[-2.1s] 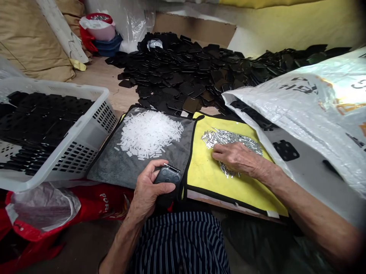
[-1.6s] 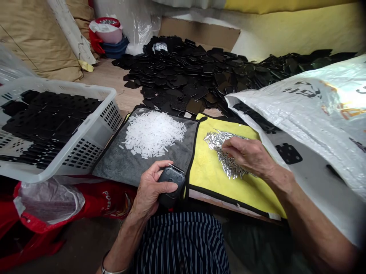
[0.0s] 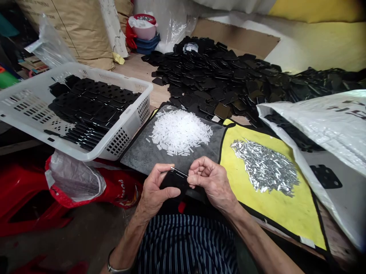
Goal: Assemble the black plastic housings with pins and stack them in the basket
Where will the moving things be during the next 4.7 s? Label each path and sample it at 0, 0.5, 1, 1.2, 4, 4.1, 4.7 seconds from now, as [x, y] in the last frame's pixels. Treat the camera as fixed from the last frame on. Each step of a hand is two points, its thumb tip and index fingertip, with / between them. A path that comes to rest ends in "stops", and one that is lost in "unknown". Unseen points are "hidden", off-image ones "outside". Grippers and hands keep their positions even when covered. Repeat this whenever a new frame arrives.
black hinged plastic housing: [174, 185] [170, 189] [120, 168] [37, 94] hidden hidden hidden
left hand: [181, 190]/[171, 169] [178, 189]/[167, 166] [93, 206]/[122, 174] [111, 201]/[122, 188] unknown
right hand: [187, 179]/[193, 171] [182, 169]/[185, 175] [128, 145]/[144, 151] [49, 79]/[71, 80] [216, 107]/[228, 106] [221, 106]/[230, 104] [209, 143]/[211, 151]

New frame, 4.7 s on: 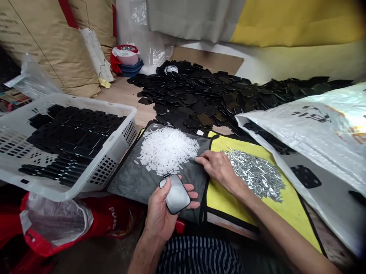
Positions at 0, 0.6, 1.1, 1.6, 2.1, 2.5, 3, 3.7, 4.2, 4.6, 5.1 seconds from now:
glossy black housing lid: [175, 194] [171, 197] [179, 210] [186, 218] [186, 229] [192, 221] [187, 218] [185, 217] [187, 223] [204, 246] [193, 222]
small white plastic pin: hidden hidden [188, 188] [193, 195] [193, 208] [203, 201] [195, 196] [192, 198] hidden hidden hidden
left hand: [172, 177]/[182, 177] [179, 190]/[179, 190] [187, 211]/[190, 202] [192, 221]/[197, 207] [196, 238]/[200, 229] [204, 228]/[205, 217] [194, 220]/[200, 208] [197, 226]/[196, 210] [197, 232]/[201, 213] [209, 259]/[218, 250] [203, 225]/[200, 216]
right hand: [196, 159]/[199, 167] [199, 162]/[197, 163] [189, 189]/[188, 187] [195, 196]/[199, 194] [198, 207]/[201, 212] [205, 196]/[209, 199] [197, 196]/[196, 194] [199, 199]/[200, 205] [200, 202]/[197, 206] [211, 220]/[203, 224] [286, 177]/[284, 176]

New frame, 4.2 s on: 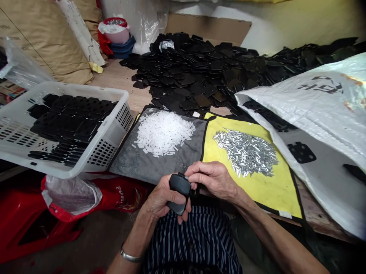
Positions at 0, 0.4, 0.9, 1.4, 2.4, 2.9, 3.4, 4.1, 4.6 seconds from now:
glossy black housing lid: [178, 194] [192, 211] [183, 193] [179, 174] [181, 188] [189, 196] [182, 169] [189, 166] [191, 166]
black perforated housing plate: [301, 152] [301, 152] [301, 152] [266, 164] [181, 191] [189, 198] [183, 169] [189, 166] [191, 166]
left hand: [186, 200]/[191, 186] [196, 220]/[205, 213] [192, 195]/[190, 188] [165, 160]/[187, 164] [182, 177]/[190, 182] [197, 193]/[194, 188] [183, 173]/[181, 176] [181, 170]/[184, 173] [182, 171]/[186, 172]
right hand: [189, 176]/[186, 180] [199, 191]/[192, 194] [278, 153]/[277, 152] unknown

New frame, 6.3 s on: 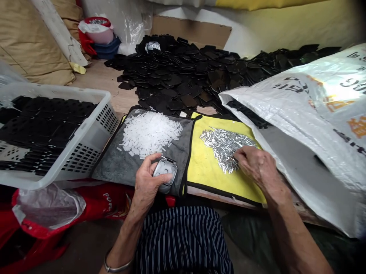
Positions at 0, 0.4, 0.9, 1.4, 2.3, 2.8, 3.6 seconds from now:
glossy black housing lid: [165, 174] [163, 180] [155, 183] [154, 183] [153, 184] [153, 190] [148, 190]
black perforated housing plate: [165, 173] [163, 178] [155, 180] [154, 181] [153, 181] [153, 188] [148, 187]
small silver metal pin: hidden [187, 167] [167, 167] [165, 168] [164, 169] hidden hidden
left hand: [173, 174]/[161, 155] [169, 179]/[160, 160] [158, 180]/[153, 162] [160, 183]/[151, 164] [159, 181]/[148, 163] [158, 186]/[149, 168] [152, 188]/[146, 166]
right hand: [239, 155]/[238, 158] [189, 164]/[190, 169] [169, 165]/[172, 168] [172, 170]/[168, 175] [166, 160]/[164, 167] [156, 176]/[159, 178] [156, 173]/[153, 174]

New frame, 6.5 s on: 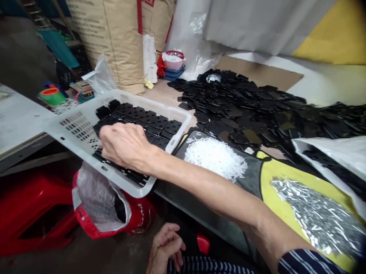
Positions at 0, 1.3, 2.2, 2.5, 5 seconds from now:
glossy black housing lid: hidden [233, 219] [257, 253] [269, 273] [260, 232]
small white plastic pin: hidden hidden [266, 224] [282, 251] hidden
left hand: [181, 236]/[180, 230] [233, 202]/[233, 196] [277, 259]/[279, 264] outside [272, 229]/[274, 237]
right hand: [100, 147]/[105, 147] [247, 192]/[243, 194] [272, 231]/[270, 230] [290, 257]/[285, 254] unknown

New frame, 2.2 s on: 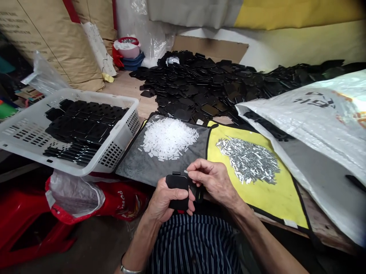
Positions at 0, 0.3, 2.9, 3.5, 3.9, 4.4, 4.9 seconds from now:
glossy black housing lid: [177, 191] [183, 201] [187, 179] [191, 179] [183, 173] [189, 182] [189, 187]
black perforated housing plate: hidden hidden hidden [217, 167] [190, 177] [190, 186] [190, 192]
small white plastic pin: [186, 171] [190, 184] hidden hidden hidden hidden hidden
left hand: [188, 190]/[192, 193] [194, 206]/[198, 211] [195, 174]/[197, 179] [184, 161]/[203, 170] [192, 171]/[192, 167] [196, 180]/[203, 181] [197, 183]/[203, 191]
right hand: [189, 174]/[190, 174] [193, 186]/[194, 186] unknown

